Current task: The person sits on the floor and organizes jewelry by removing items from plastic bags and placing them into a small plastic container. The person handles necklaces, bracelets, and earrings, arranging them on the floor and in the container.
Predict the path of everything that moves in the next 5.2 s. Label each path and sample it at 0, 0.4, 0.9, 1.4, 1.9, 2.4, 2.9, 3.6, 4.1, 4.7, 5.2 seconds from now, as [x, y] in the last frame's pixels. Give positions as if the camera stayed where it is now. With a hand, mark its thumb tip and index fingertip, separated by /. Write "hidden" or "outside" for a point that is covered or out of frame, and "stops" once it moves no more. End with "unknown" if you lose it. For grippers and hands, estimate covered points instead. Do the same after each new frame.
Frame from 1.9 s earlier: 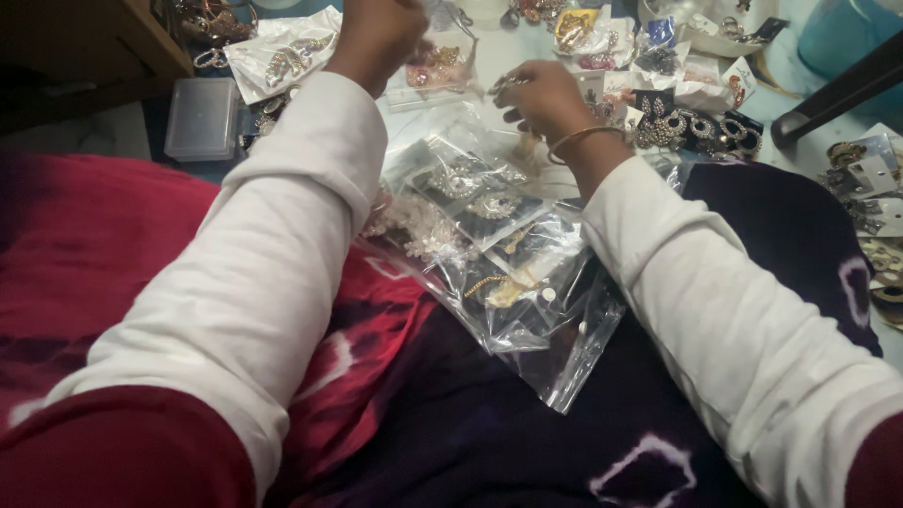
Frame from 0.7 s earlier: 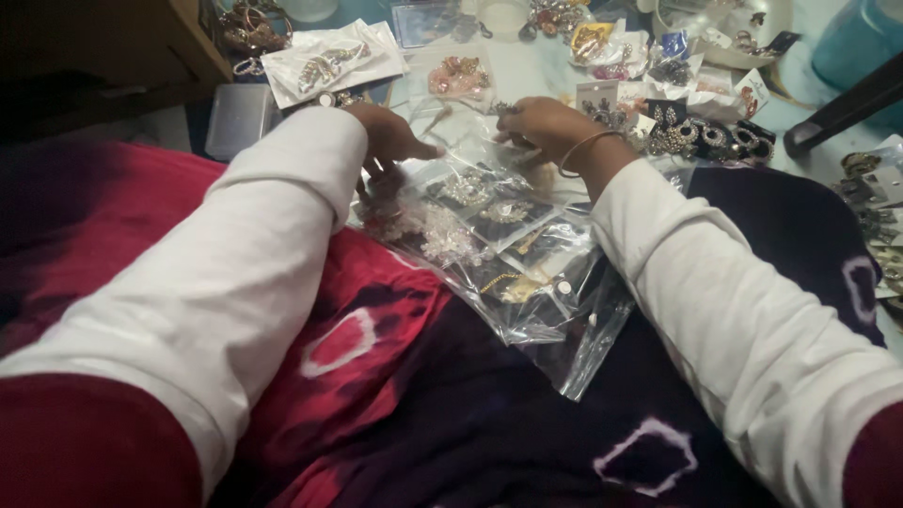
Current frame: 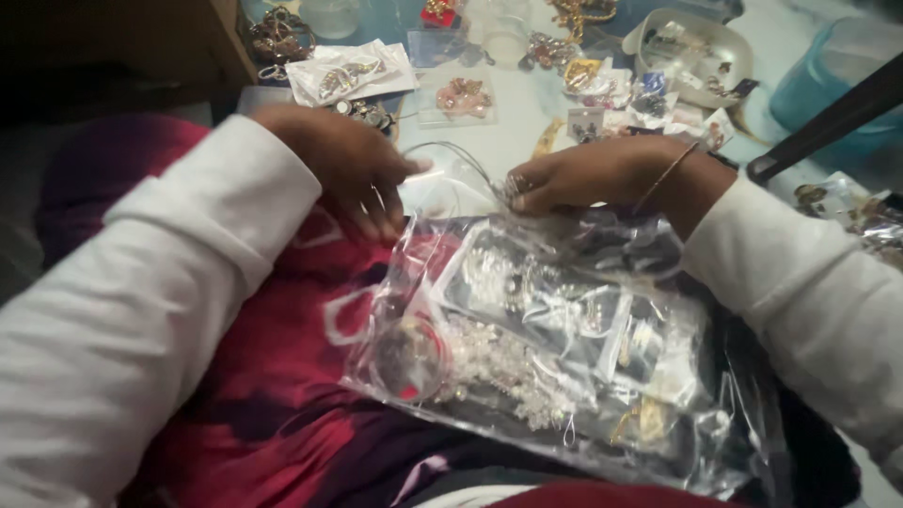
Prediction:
dark silver necklace with cord: [505, 188] [496, 130] [487, 154] [478, 159] [462, 163] [461, 158] [448, 157] [440, 160] [443, 162] [445, 156] [434, 143]
left hand: [432, 170]/[392, 221] [433, 102]/[423, 131] [394, 82]/[393, 98] [392, 143]/[388, 144] [399, 130]/[382, 101] [447, 153]/[442, 127] [431, 143]/[431, 158] [411, 156]/[413, 152] [422, 179]/[425, 169] [433, 142]/[429, 144] [422, 118]/[424, 124]
right hand: [520, 202]/[515, 203] [495, 146]/[496, 158] [491, 138]/[487, 146] [478, 151]/[474, 152] [474, 154]/[469, 145] [467, 125]/[460, 124] [471, 154]/[466, 149] [475, 168]/[463, 157] [473, 176]/[458, 163] [467, 182]/[464, 161] [459, 148]/[465, 145]

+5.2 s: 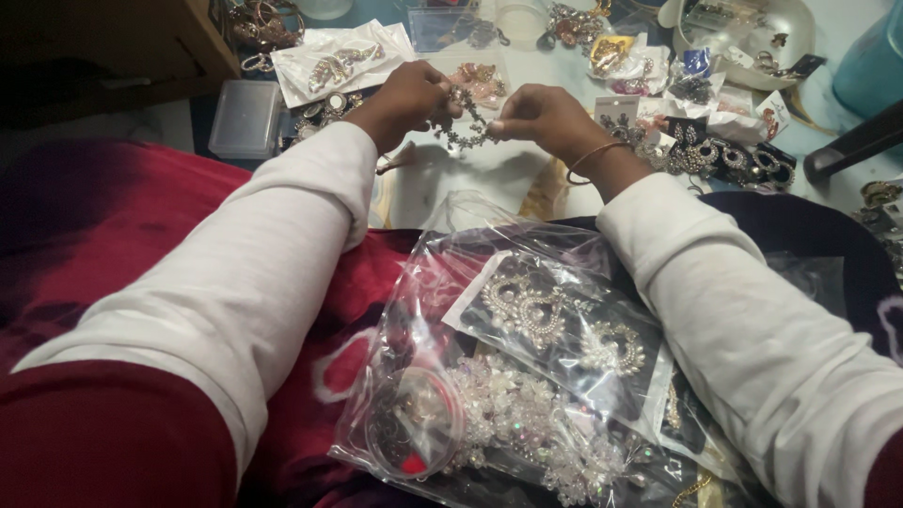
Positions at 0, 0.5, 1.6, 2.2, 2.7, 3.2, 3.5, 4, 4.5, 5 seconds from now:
dark silver necklace with cord: [464, 121] [479, 125] [471, 132] [478, 146] [477, 143] [486, 164] stops
pink and rose-gold choker: [480, 83] [480, 83] [480, 83] [480, 83] [480, 83] [480, 83] [480, 83] [480, 83] [508, 129] [517, 83]
small clear hinged plastic container: [470, 76] [470, 76] [470, 76] [470, 76] [470, 76] [471, 80] [477, 89] [500, 116] [502, 127] [502, 127]
left hand: [449, 87]/[452, 94] [478, 123]/[480, 119] [482, 108]/[474, 104] [463, 119]/[452, 143] [444, 134]/[447, 124] [452, 114]/[447, 87] [470, 131]/[463, 106] [478, 133]/[488, 127] [464, 107]/[473, 103] [480, 78]/[487, 105]
right hand: [496, 128]/[502, 122] [500, 103]/[492, 113] [500, 92]/[496, 97] [509, 123]/[501, 125] [525, 126]/[522, 112] [519, 129]/[503, 119] [534, 107]/[514, 95] [524, 126]/[518, 114] [523, 141]/[521, 134] [532, 72]/[535, 76]

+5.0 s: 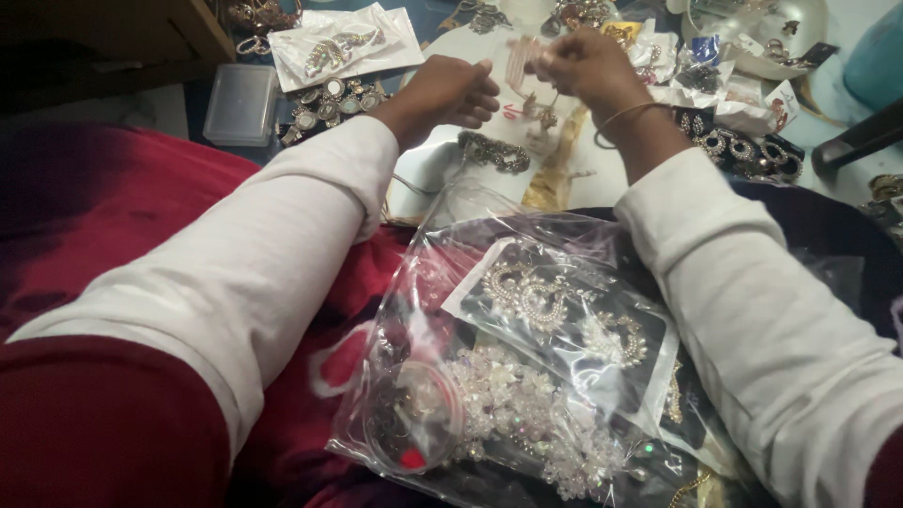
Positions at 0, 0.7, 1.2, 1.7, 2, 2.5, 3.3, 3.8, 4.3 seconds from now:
dark silver necklace with cord: [494, 152] [494, 152] [494, 152] [494, 152] [494, 152] [494, 152] [486, 121] [494, 125] [494, 125]
pink and rose-gold choker: [525, 68] [501, 27] [495, 91] [483, 159] [482, 163] [480, 165] [500, 147] [492, 147] [492, 147]
small clear hinged plastic container: [514, 116] [514, 116] [514, 116] [514, 116] [514, 116] [514, 116] [514, 116] [514, 116] [512, 94]
pink stone earring with gold back: [546, 120] [546, 120] [546, 120] [546, 120] [546, 120] [526, 125] [510, 95] hidden hidden
pink stone earring: [538, 138] [538, 138] [538, 138] [538, 138] [538, 138] [532, 141] [507, 108] [516, 132] [515, 152]
left hand: [486, 63]/[492, 92] outside [462, 38]/[470, 47] [441, 129]/[440, 134] [434, 128]/[424, 134] [463, 159]/[469, 149] [482, 153]/[486, 121] [451, 169]/[423, 129] [420, 188]/[409, 167]
right hand: [539, 59]/[542, 62] [544, 45]/[533, 49] [526, 104]/[518, 114] [533, 165]/[520, 163] [570, 113]/[569, 103] [525, 131]/[526, 119] [519, 95]/[514, 101] [510, 109]/[517, 110] [531, 121]/[524, 116]

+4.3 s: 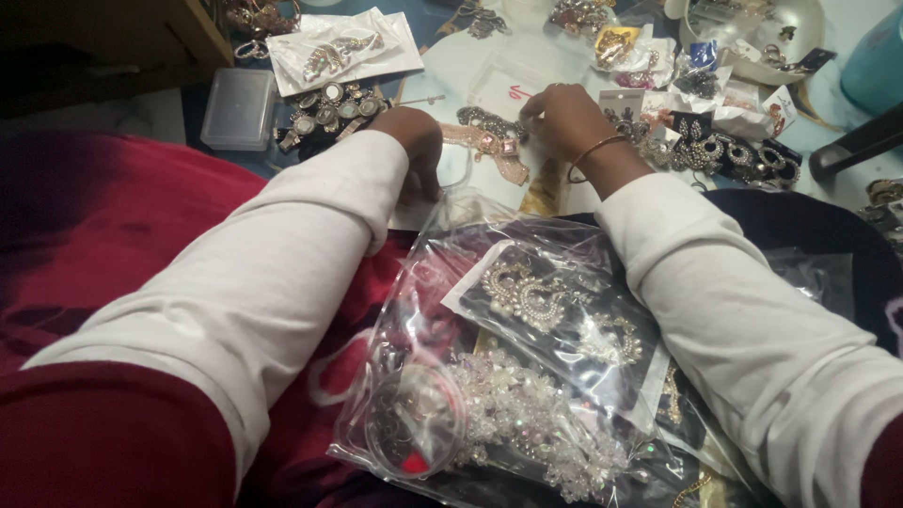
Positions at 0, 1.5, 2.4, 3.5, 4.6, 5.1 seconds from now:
small clear hinged plastic container: [514, 99] [503, 105] [499, 102] [502, 116] [504, 118] [511, 126]
pink stone earring with gold back: hidden hidden hidden hidden [519, 112] [529, 95]
left hand: [420, 189]/[409, 168] [464, 134]/[452, 79] [472, 131]/[463, 123] [467, 134]/[459, 127] [483, 140]/[478, 127] [488, 150]/[482, 140]
right hand: [532, 123]/[525, 118] [520, 124]/[512, 118] [520, 137]/[528, 128] [531, 153]/[529, 141] [529, 110]/[534, 101] [531, 124]/[532, 118]

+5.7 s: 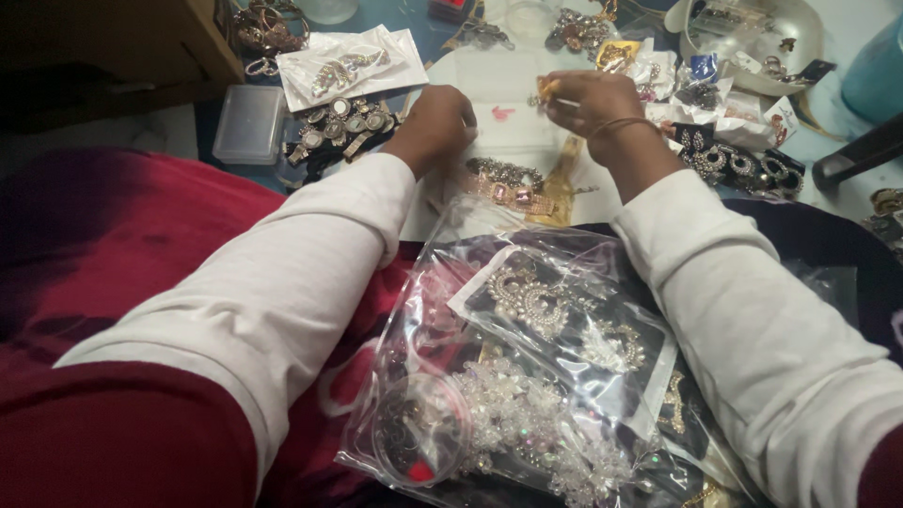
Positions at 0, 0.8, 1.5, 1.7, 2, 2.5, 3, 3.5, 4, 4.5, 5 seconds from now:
pink and rose-gold choker: [502, 195] [503, 195] [502, 174] stops
pink stone earring with gold back: [546, 90] hidden hidden hidden [522, 140] [509, 153] stops
small silver earring: [536, 103] [537, 103] [537, 103] [537, 103] [537, 103] [537, 103] [537, 103] [535, 114] [504, 101] [485, 101] [489, 113]
left hand: [472, 130]/[471, 125] [472, 179]/[454, 181] [474, 182]/[462, 185] [477, 178]/[464, 182] [469, 157]/[453, 154] [462, 127]/[451, 129] [463, 123]/[456, 125] [477, 102]/[468, 110] [506, 110]/[497, 90] [493, 109]/[495, 100] [492, 124]/[488, 114]
right hand: [557, 87]/[552, 81] [534, 161]/[527, 159] [534, 171]/[548, 159] [530, 170]/[545, 155] [514, 144]/[511, 130] [559, 133]/[533, 104] [547, 142]/[529, 130] [552, 111]/[533, 102] [524, 108]/[505, 95] [536, 119]/[528, 100] [522, 116]/[526, 100]

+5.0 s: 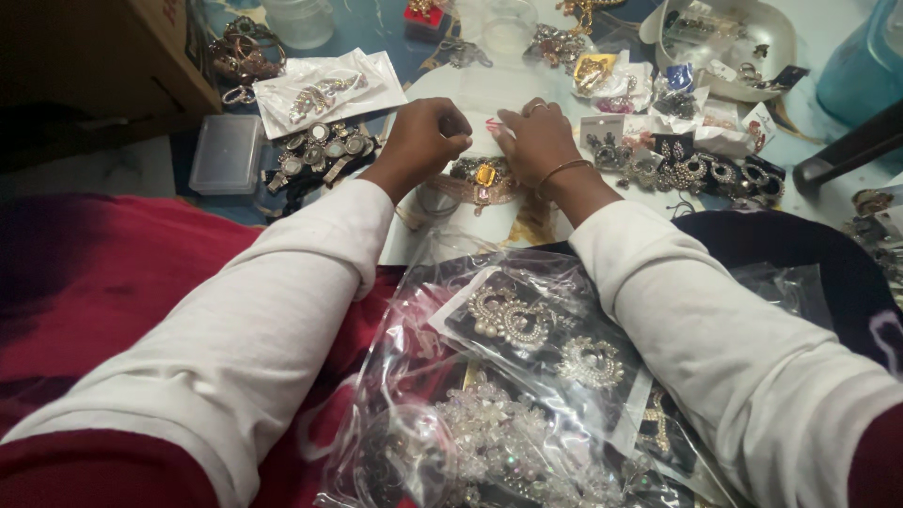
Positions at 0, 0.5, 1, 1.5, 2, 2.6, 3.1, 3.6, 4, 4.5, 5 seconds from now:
large clear plastic bag of jewelry: [526, 395] [526, 395] [526, 395] [526, 395] [526, 395] [526, 395] [613, 407] [585, 380] [578, 382] [560, 322] [577, 364]
small silver earring: [462, 132] [466, 143] [470, 153] [470, 159] [467, 153] hidden hidden hidden hidden hidden hidden
packet of ornate earrings on black card: [543, 341] [543, 341] [543, 341] [543, 341] [543, 341] [543, 341] [543, 341] [526, 283] [514, 260] [514, 260] [509, 269]
left hand: [467, 142]/[462, 133] [468, 153]/[463, 141] [462, 156]/[460, 146] [464, 152]/[459, 144] [462, 152]/[456, 145] [514, 182]/[482, 205] [514, 195]/[467, 215] [477, 172]/[446, 196] [465, 165]/[439, 192] [460, 154]/[438, 190] [466, 145]/[446, 186]
right hand: [497, 132]/[499, 115] [512, 129]/[523, 128] [502, 120]/[506, 109] [484, 146]/[480, 139] [477, 155]/[475, 140] [597, 130]/[597, 101] [835, 432]/[881, 383] [790, 341]/[756, 333] [695, 333]/[682, 276] [630, 264]/[621, 246] [832, 225]/[783, 226]

